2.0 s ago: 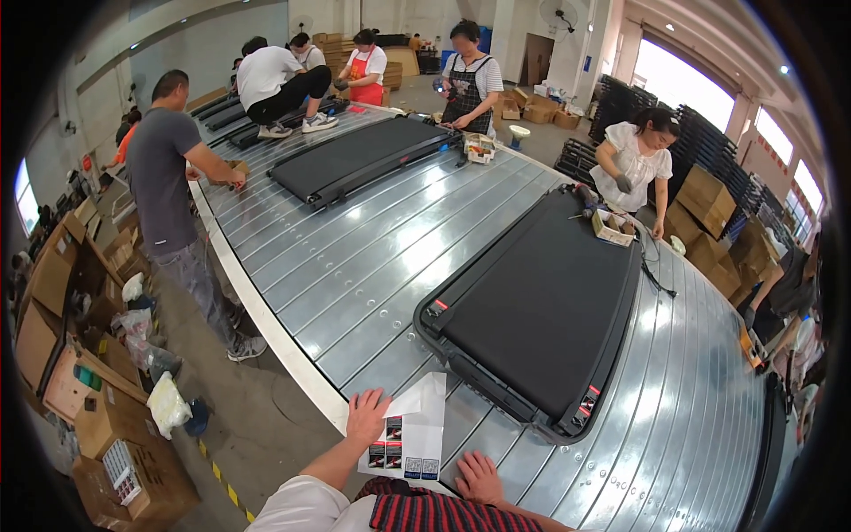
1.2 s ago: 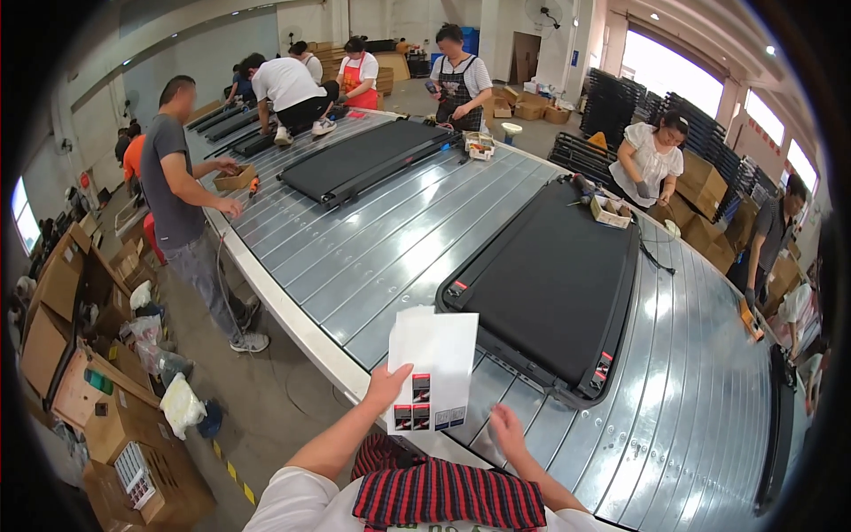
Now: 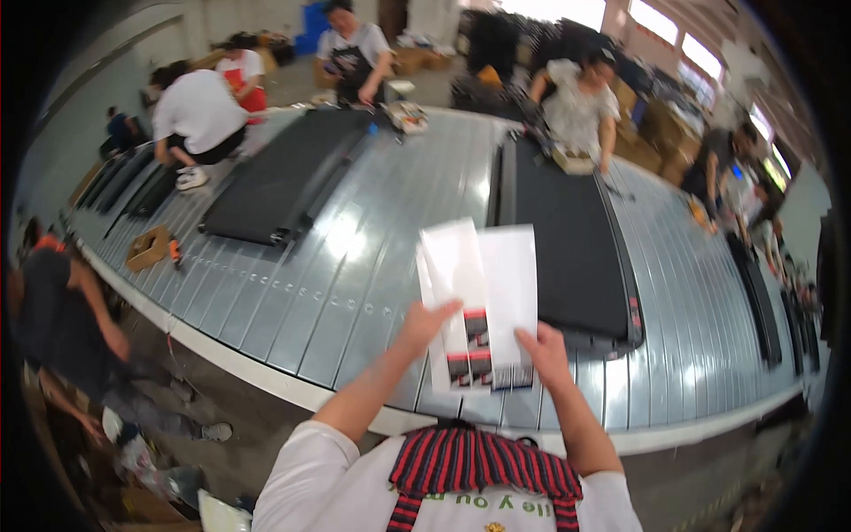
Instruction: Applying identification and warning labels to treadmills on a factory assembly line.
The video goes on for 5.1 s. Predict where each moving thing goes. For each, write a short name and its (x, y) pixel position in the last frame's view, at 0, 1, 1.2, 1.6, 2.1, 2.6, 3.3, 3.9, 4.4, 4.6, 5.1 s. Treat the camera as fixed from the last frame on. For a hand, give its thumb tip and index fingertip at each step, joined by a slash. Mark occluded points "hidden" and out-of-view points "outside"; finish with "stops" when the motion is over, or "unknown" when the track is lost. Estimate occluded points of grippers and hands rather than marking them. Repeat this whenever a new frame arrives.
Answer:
white label backing sheets: (479, 306) (478, 310) (509, 348) (448, 286) (449, 275) (394, 243) (418, 289) (479, 302) (456, 297) (449, 291) (490, 275)
blue QR code label: (523, 376) (512, 373) (508, 366) (498, 347) (508, 332) (463, 288) hidden hidden hidden hidden hidden
red and black warning label: (476, 327) (471, 342) (486, 379) (456, 324) (434, 333) (424, 341) (455, 386) (514, 391) (487, 378) (484, 375) (493, 370)
left hand: (458, 303)/(453, 304) (459, 313)/(455, 309) (485, 348)/(478, 342) (440, 282)/(436, 273) (424, 292)/(429, 276) (406, 310)/(413, 293) (444, 348)/(453, 326) (503, 358)/(503, 334) (474, 345)/(480, 326) (467, 340)/(476, 322) (492, 316)/(490, 311)
right hand: (519, 332)/(515, 332) (499, 319)/(510, 299) (525, 297)/(543, 268) (509, 328)/(519, 303) (496, 292)/(494, 289) (456, 310)/(458, 298) (472, 340)/(469, 337) (527, 348)/(523, 344) (499, 340)/(496, 337) (497, 335)/(495, 334) (491, 319)/(491, 312)

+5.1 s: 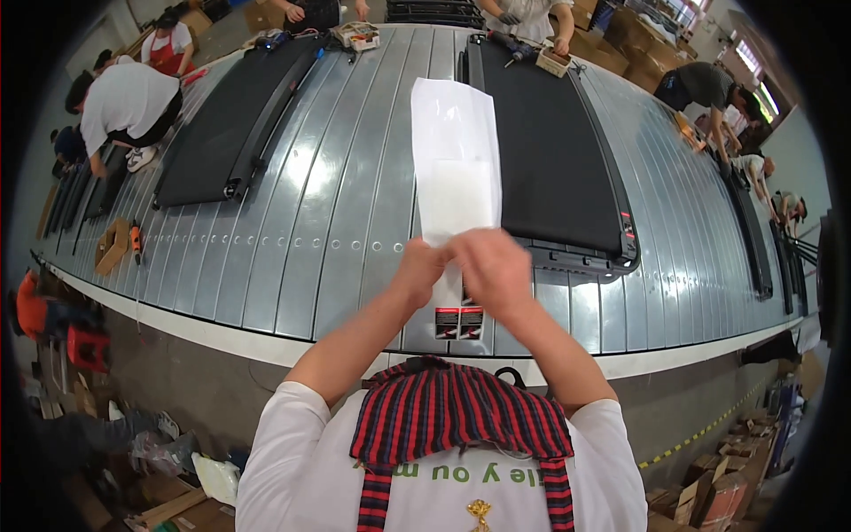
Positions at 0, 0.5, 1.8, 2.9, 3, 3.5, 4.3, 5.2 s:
white label backing sheets: (457, 199) (514, 217) (462, 274) (469, 261) (468, 262) (470, 261) (476, 266) (326, 253)
blue QR code label: hidden (474, 282) (488, 197) (482, 199) (483, 198) (483, 198) (484, 196) (491, 197)
red and black warning label: (470, 309) (479, 303) hidden hidden hidden hidden hidden (328, 340)
left hand: (465, 246)/(463, 238) (488, 279)/(488, 267) (443, 253)/(447, 255) (455, 237)/(458, 237) (455, 238)/(458, 237) (458, 235)/(461, 234) (465, 232)/(464, 232) (313, 306)/(313, 301)
right hand: (462, 252)/(461, 245) (493, 266)/(490, 258) (498, 204)/(498, 208) (492, 205)/(491, 209) (492, 205)/(492, 209) (492, 206)/(491, 210) (492, 208)/(495, 210) (482, 261)/(482, 255)

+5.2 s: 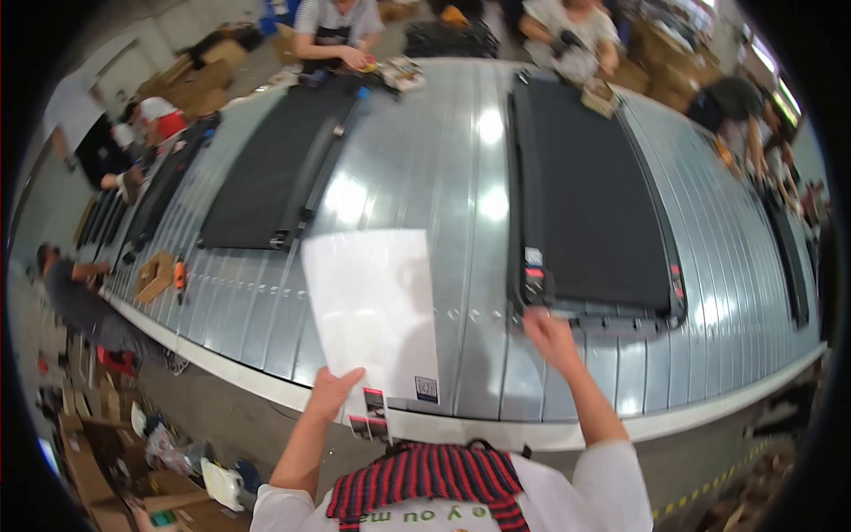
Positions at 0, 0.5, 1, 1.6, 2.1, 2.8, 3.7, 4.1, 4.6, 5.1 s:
white label backing sheets: (375, 319) (396, 358) (393, 356) (402, 368) (422, 376) (504, 386) (475, 365) (462, 362) (471, 363) (510, 349)
red and black warning label: (375, 403) (382, 413) (378, 412) (374, 424) (387, 432) (461, 450) (438, 428) (425, 423) (429, 422) (483, 423)
left hand: (361, 372)/(361, 364) (377, 388)/(377, 379) (374, 385)/(376, 379) (373, 399)/(375, 390) (391, 407)/(391, 397) (467, 426)/(464, 415) (443, 402)/(442, 393) (430, 396)/(429, 388) (436, 396)/(436, 388) (481, 397)/(475, 379)
right hand: (528, 329)/(528, 321) (478, 467)/(477, 463) (457, 462)/(456, 458) (446, 467)/(446, 462) (463, 474)/(463, 469) (520, 458)/(516, 453) (499, 443)/(497, 437) (495, 448)/(494, 443) (504, 450)/(502, 444) (561, 446)/(558, 441)

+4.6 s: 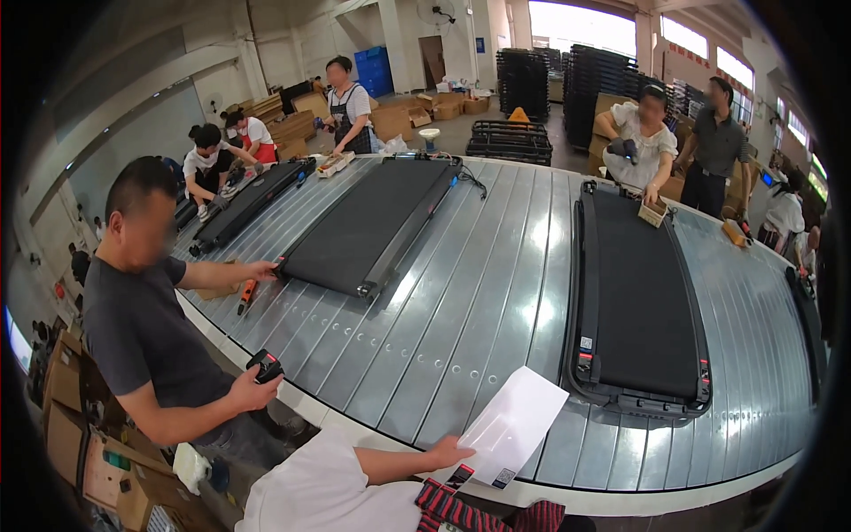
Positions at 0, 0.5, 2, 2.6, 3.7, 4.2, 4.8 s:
white label backing sheets: (511, 428) (551, 413) (550, 361) (556, 391) (602, 428) (607, 430) (566, 417)
red and black warning label: (460, 476) (515, 477) (559, 408) (555, 434) (591, 462) (596, 463) (579, 441)
left hand: (474, 452)/(473, 447) (519, 452)/(515, 439) (539, 380)/(528, 375) (546, 417)/(535, 406) (592, 449)/(577, 440) (592, 445)/(575, 439) (572, 429)/(555, 423)
right hand: (522, 514)/(521, 510) (577, 515)/(574, 512) (607, 413)/(610, 399) (569, 443)/(569, 440) (631, 426)/(624, 421) (648, 405)/(640, 403) (659, 399)/(656, 395)

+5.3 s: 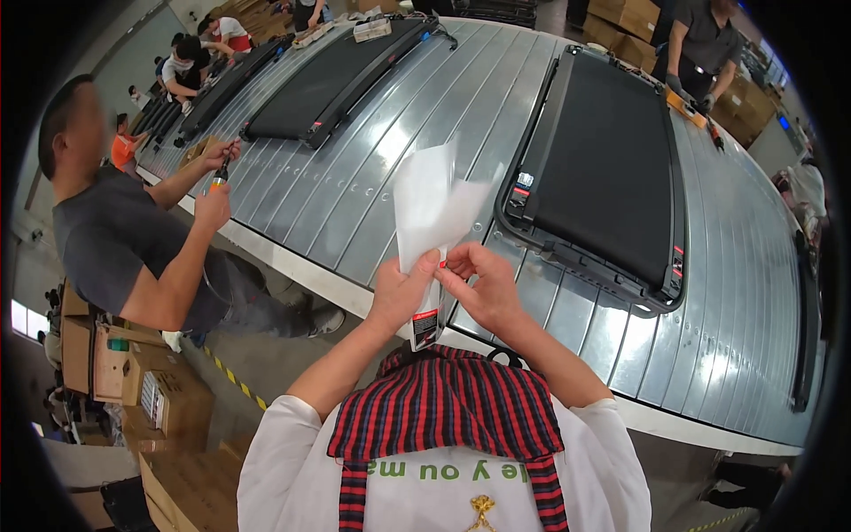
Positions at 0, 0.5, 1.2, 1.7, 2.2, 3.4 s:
white label backing sheets: (428, 233) (433, 282) (375, 300) (472, 300) (549, 251) (459, 217)
red and black warning label: (441, 266) (437, 332) hidden hidden (605, 296) (558, 258)
left hand: (431, 251)/(435, 255) (421, 290)/(433, 292) (383, 321)/(399, 324) (485, 316)/(491, 319) (559, 283)/(549, 277) (468, 245)/(466, 238)
right hand: (441, 275)/(448, 259) (463, 243)/(464, 224) (407, 341)/(410, 332) (509, 334)/(511, 331) (626, 293)/(622, 293) (551, 273)/(558, 249)

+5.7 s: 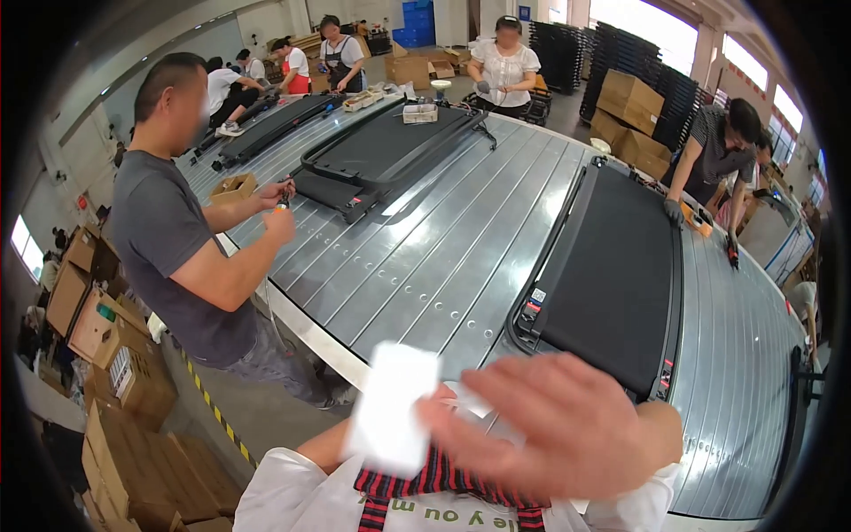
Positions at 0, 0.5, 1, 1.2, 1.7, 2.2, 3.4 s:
white label backing sheets: (459, 403) (503, 402) (477, 422) (451, 428) (392, 469) (391, 465) (440, 442)
red and black warning label: (394, 407) (502, 381) (476, 398) (451, 406) (439, 422) (427, 436) (524, 413)
left hand: (439, 405)/(447, 398) (475, 408)/(484, 399) (438, 414)/(450, 402) (412, 429)/(419, 416) (363, 460)/(368, 452) (335, 460)/(336, 447) (391, 465)/(397, 450)
right hand: (466, 436)/(451, 396) (526, 411)/(513, 389) (512, 420)/(490, 409) (488, 425)/(464, 416) (423, 465)/(394, 451) (439, 453)/(424, 438) (510, 447)/(518, 423)

